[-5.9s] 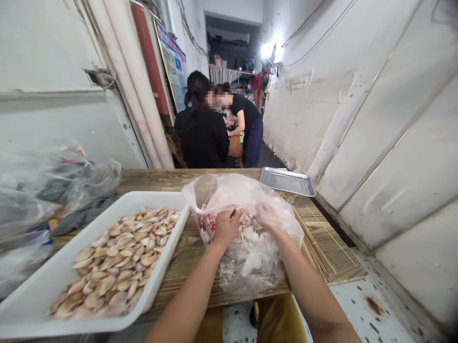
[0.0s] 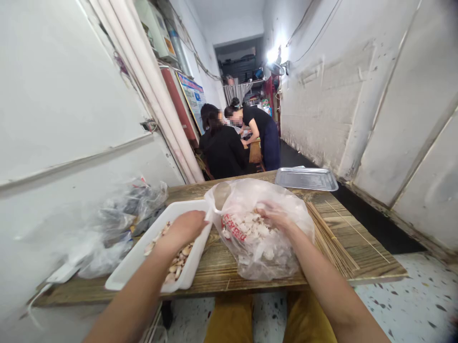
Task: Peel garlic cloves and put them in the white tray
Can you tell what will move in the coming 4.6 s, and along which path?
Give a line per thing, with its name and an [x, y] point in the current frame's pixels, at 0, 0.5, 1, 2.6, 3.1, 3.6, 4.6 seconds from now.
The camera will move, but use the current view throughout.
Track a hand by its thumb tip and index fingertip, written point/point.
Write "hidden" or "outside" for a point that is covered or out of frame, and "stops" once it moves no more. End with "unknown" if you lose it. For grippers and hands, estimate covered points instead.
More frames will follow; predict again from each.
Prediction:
left hand: [208, 222]/[205, 225] [255, 206]/[259, 216] [253, 211]/[257, 213] [257, 208]/[257, 213] [256, 206]/[256, 211] [256, 208]/[255, 217] [260, 210]/[260, 220]

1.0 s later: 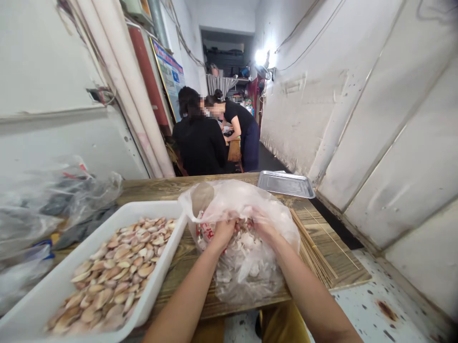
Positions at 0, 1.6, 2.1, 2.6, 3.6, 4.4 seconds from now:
left hand: [236, 217]/[239, 219] [242, 215]/[241, 220] [242, 212]/[241, 217] [241, 214]/[239, 224] [245, 217]/[244, 227] [241, 213]/[246, 225]
right hand: [247, 211]/[243, 208] [245, 212]/[240, 220] [243, 214]/[243, 216] [250, 210]/[248, 216] [247, 213]/[244, 210] [246, 213]/[242, 217]

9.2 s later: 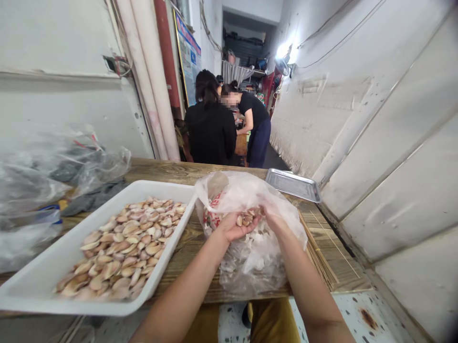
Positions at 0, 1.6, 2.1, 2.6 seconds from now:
left hand: [247, 208]/[253, 209] [243, 210]/[241, 208] [251, 209]/[248, 217] [250, 207]/[249, 211]
right hand: [261, 203]/[256, 197] [257, 222]/[255, 222] [263, 208]/[263, 206] [252, 210]/[250, 214]

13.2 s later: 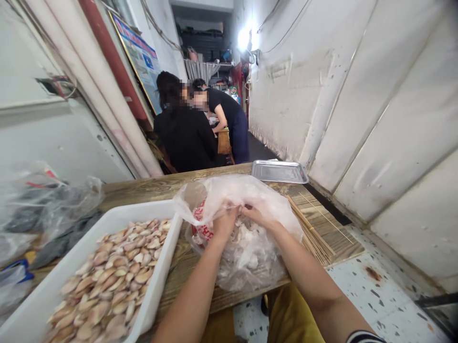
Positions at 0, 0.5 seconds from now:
left hand: [239, 204]/[237, 204] [226, 205]/[230, 202]

